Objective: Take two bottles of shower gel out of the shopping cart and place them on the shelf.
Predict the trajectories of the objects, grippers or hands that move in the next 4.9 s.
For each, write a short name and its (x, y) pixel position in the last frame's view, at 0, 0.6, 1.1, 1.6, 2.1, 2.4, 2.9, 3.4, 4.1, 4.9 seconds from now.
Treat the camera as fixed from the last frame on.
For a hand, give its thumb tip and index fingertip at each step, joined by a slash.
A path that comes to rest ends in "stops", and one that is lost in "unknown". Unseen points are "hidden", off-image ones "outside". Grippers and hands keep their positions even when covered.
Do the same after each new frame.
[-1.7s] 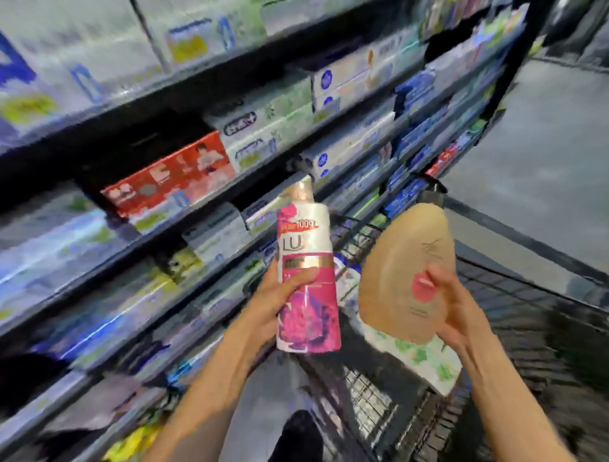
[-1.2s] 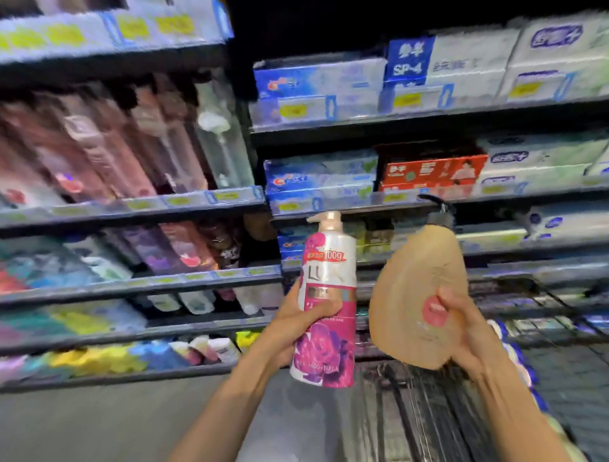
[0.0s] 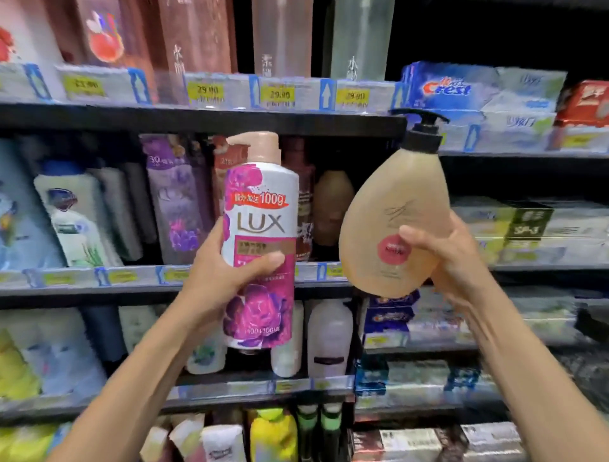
pink and white LUX pump bottle: (259, 250) (237, 279) (231, 300) (224, 303) (226, 315) (229, 318) (226, 325) (222, 326) (173, 348) (159, 390)
beige teardrop pump bottle: (396, 217) (360, 217) (348, 214) (340, 218) (343, 215) (342, 215) (342, 217) (344, 215) (345, 220) (344, 228)
left hand: (282, 261)/(263, 219) (256, 295)/(236, 245) (248, 309)/(229, 263) (240, 309)/(223, 268) (243, 320)/(225, 278) (244, 320)/(226, 281) (243, 326)/(226, 290) (240, 329)/(223, 289) (201, 350)/(177, 309) (189, 398)/(164, 357)
right hand: (400, 234)/(403, 203) (349, 240)/(375, 197) (338, 232)/(360, 194) (333, 236)/(356, 206) (340, 223)/(360, 199) (331, 220)/(359, 191) (335, 220)/(361, 208) (337, 219)/(357, 206) (342, 222)/(363, 208) (289, 373)/(282, 354)

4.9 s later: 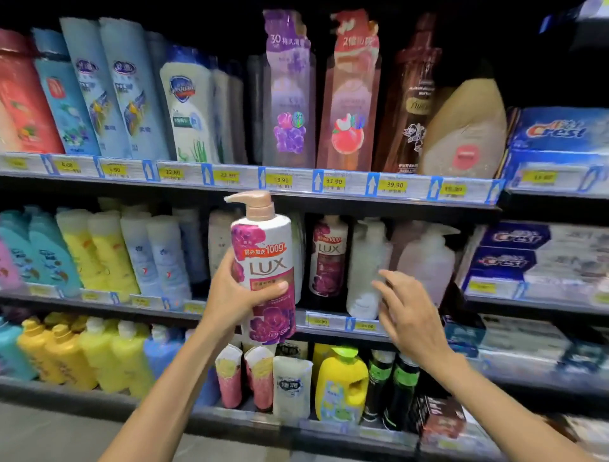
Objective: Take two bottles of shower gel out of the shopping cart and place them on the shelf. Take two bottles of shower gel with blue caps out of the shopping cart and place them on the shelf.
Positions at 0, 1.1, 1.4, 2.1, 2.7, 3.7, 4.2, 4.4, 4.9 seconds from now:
pink and white LUX pump bottle: (265, 274) (332, 271) (331, 271) (330, 269) (340, 257) (340, 257) hidden hidden hidden
left hand: (289, 293)/(263, 254) (343, 290)/(335, 281) (340, 291)/(328, 281) (334, 283)/(317, 284) (332, 301)/(326, 292) unknown
right hand: (384, 301)/(377, 279) (385, 345)/(374, 324) (387, 345)/(375, 324) (389, 342)/(376, 323) (402, 365)/(387, 343) unknown

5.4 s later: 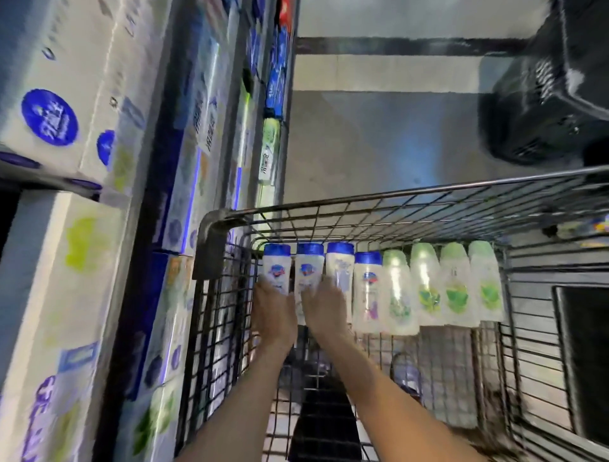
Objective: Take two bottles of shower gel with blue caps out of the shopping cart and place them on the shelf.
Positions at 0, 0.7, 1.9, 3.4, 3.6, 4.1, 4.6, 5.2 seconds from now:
white Safeguard bottle with blue cap: (276, 276) (280, 293) hidden hidden hidden hidden hidden hidden
left hand: (295, 289)/(263, 272) (298, 308)/(266, 298) unknown
right hand: (310, 283)/(321, 280) (297, 284)/(314, 288) unknown

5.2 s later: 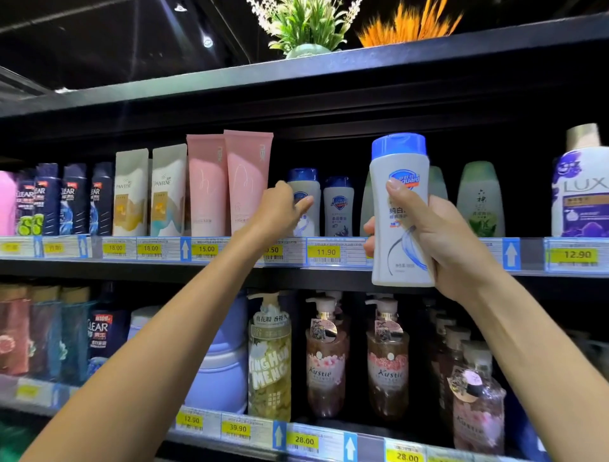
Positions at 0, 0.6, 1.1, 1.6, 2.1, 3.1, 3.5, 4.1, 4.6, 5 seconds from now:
white Safeguard bottle with blue cap: (402, 210) (346, 142) (314, 175) (294, 198) (293, 199) (293, 224) hidden hidden hidden hidden
left hand: (310, 194)/(294, 202) (284, 271)/(293, 254) (274, 274)/(293, 249) (274, 274)/(288, 250) (275, 273)/(288, 248) (309, 327)/(317, 302) outside unknown
right hand: (389, 180)/(375, 201) (333, 119)/(335, 121) (301, 157)/(306, 159) (278, 201)/(287, 199) (286, 218)/(291, 205) (476, 440)/(466, 408) unknown

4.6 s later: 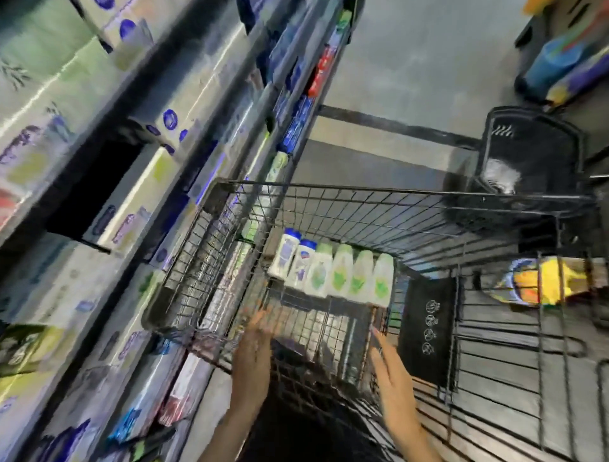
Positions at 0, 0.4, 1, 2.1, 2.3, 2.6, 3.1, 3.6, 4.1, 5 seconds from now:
lavender Safeguard bottle with blue cap: (284, 254) (284, 254) (283, 251) (246, 252) (243, 252) (239, 251) (145, 312) hidden hidden hidden
lavender Safeguard bottle with blue cap: (301, 265) (301, 265) (301, 265) (294, 269) (296, 266) (299, 256) (227, 280) hidden hidden hidden
left hand: (268, 326)/(269, 307) (276, 248)/(275, 243) (290, 260)/(278, 253) (251, 249)/(259, 252) (250, 247)/(257, 251) (246, 247)/(252, 250) (144, 304)/(165, 290) unknown
right hand: (369, 349)/(369, 324) (339, 272)/(342, 261) (301, 257)/(307, 258) (286, 264)/(299, 271) (291, 262)/(292, 266) (289, 253)/(292, 254) (210, 283)/(214, 275) unknown

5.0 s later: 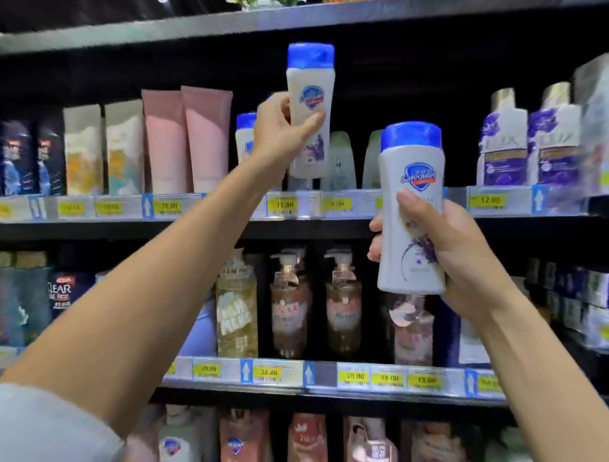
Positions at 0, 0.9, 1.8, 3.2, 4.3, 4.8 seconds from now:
lavender Safeguard bottle with blue cap: (310, 111) (306, 159) (303, 144) hidden hidden hidden
lavender Safeguard bottle with blue cap: (412, 208) (393, 212) (393, 194) (303, 152) (299, 153) hidden
left hand: (319, 115)/(309, 114) (320, 178)/(297, 161) (315, 151)/(309, 140) (288, 227)/(291, 213) (283, 226)/(282, 211) unknown
right hand: (402, 196)/(376, 213) (382, 199)/(366, 215) (385, 180)/(367, 195) (288, 166)/(301, 162) (378, 226)/(375, 220) unknown

